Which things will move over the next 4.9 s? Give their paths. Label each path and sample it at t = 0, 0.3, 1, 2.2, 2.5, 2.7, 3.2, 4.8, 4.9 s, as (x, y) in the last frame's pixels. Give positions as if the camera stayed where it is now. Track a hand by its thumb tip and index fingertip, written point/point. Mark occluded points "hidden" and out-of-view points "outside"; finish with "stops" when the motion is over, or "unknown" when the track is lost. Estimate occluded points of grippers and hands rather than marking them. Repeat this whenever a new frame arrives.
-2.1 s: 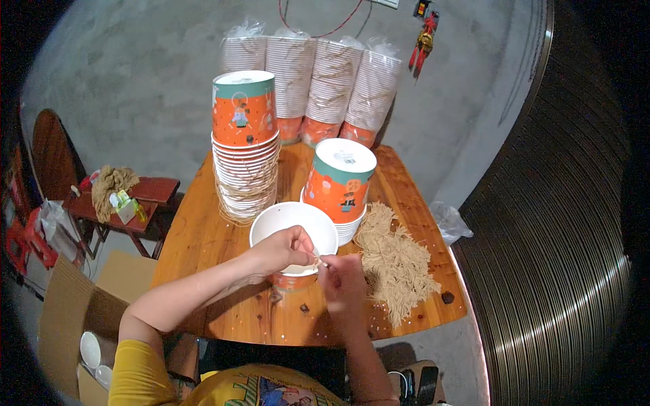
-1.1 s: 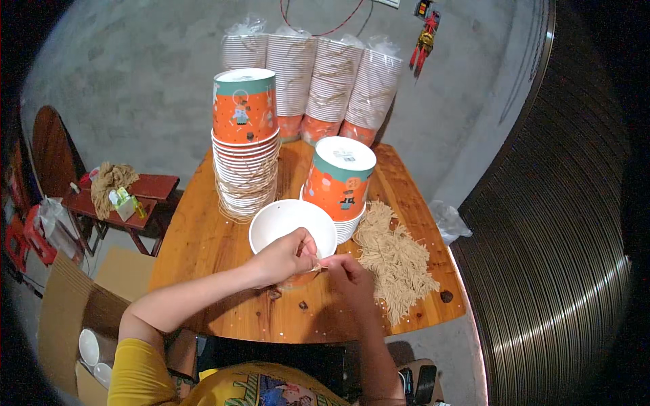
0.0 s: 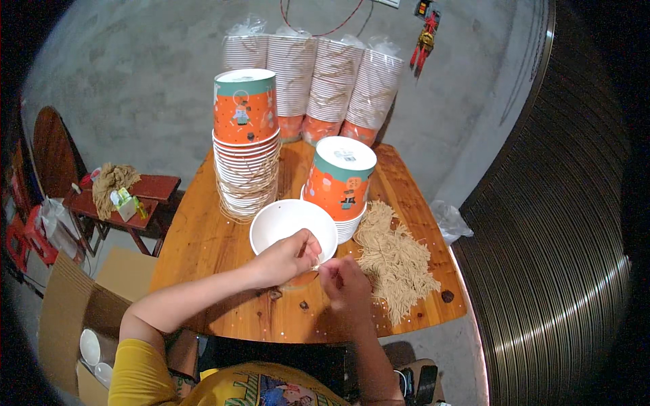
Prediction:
orange and teal paper bucket with white interior: (294, 240) (295, 240) (295, 239) (296, 238) (296, 238) (296, 238) (296, 238) (286, 256) (285, 256)
piece of tan twine: (318, 266) (321, 264) (319, 264) (325, 271) (325, 271) (326, 271) (322, 271) (277, 256) (278, 257)
left hand: (314, 259)/(313, 252) (314, 267)/(315, 257) (312, 264)/(312, 260) (323, 262)/(320, 258) (325, 264)/(322, 260) (325, 264)/(322, 260) (323, 263)/(321, 260) (271, 259)/(267, 258) (269, 264)/(265, 261)
right hand: (324, 273)/(329, 268) (328, 265)/(331, 267) (328, 268)/(328, 270) (339, 261)/(324, 264) (334, 261)/(324, 267) (331, 264)/(326, 270) (328, 266)/(324, 271) (285, 252)/(289, 252) (286, 250)/(291, 250)

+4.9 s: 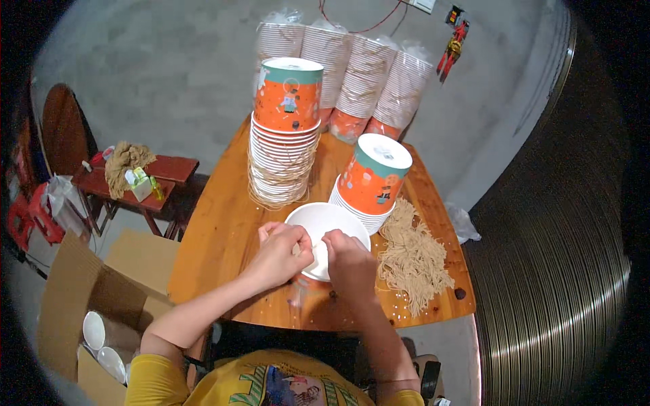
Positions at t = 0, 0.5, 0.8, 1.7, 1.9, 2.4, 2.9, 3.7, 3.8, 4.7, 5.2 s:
orange and teal paper bucket with white interior: (324, 246) (332, 252) (340, 256) (328, 249) (329, 253) (327, 249) (323, 251) (312, 244) stops
piece of tan twine: (317, 246) (329, 239) (345, 237) (367, 260) (365, 262) (359, 266) (353, 269) (350, 263) (352, 265) (346, 258) (350, 261)
left hand: (307, 253)/(304, 249) (296, 263)/(299, 254) (289, 259)/(298, 254) (363, 266)/(369, 264) (354, 265)/(349, 273) (364, 279)/(352, 270) (349, 265)/(337, 262) (322, 281)/(339, 261) (321, 280)/(338, 261) (329, 268)/(336, 261) (335, 252)/(328, 249)
right hand: (326, 239)/(331, 240) (358, 227)/(357, 228) (404, 226)/(397, 217) (378, 262)/(378, 256) (384, 264)/(383, 257) (373, 280)/(371, 259) (364, 274)/(364, 275) (341, 283)/(346, 281) (346, 279)/(352, 280) (341, 272)/(347, 272) (352, 268)/(355, 265)

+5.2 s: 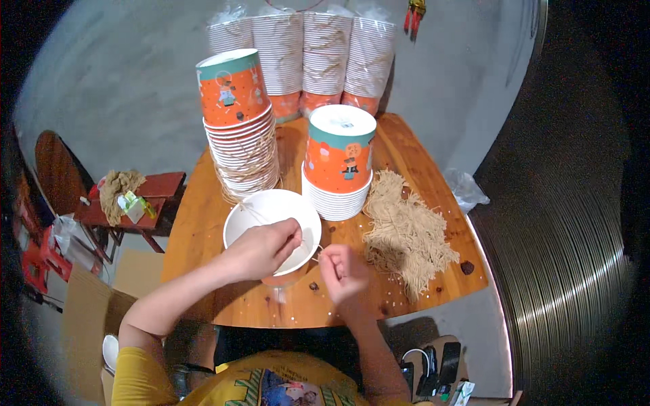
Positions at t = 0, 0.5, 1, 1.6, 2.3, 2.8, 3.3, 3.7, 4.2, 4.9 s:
piece of tan twine: (318, 249) (311, 240) (321, 243) (324, 238) (326, 237) (316, 254) (319, 246) (318, 247) (322, 244) (321, 242)
left hand: (298, 241)/(293, 239) (309, 255)/(309, 239) (316, 244)/(316, 245) (319, 248)/(321, 251) (321, 241)/(322, 247) (322, 245)/(326, 245) (315, 251)/(320, 238) (310, 244)/(315, 235) (316, 250)/(316, 249) (317, 249)/(315, 232)
right hand: (321, 256)/(323, 253) (312, 247)/(313, 247) (330, 253)/(330, 248) (330, 238)/(332, 232) (329, 257)/(333, 250) (320, 263)/(326, 256) (326, 253)/(331, 245) (324, 249)/(332, 247) (323, 248)/(329, 246) (327, 244)/(332, 243)

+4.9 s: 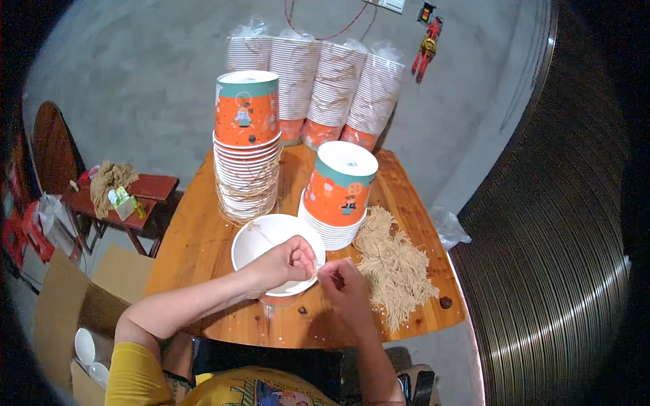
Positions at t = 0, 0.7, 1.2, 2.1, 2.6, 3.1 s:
piece of tan twine: (316, 270) (316, 274) (316, 274) (315, 278) (308, 268) (301, 259)
left hand: (312, 276)/(311, 261) (312, 276)/(312, 259) (311, 277)/(312, 262) (304, 277)/(304, 275) (289, 265)/(283, 264) (275, 263)/(272, 264)
right hand: (322, 273)/(326, 272) (320, 277)/(320, 273) (320, 275)/(324, 274) (323, 283)/(326, 277) (303, 285)/(310, 277) (456, 301)/(454, 297)

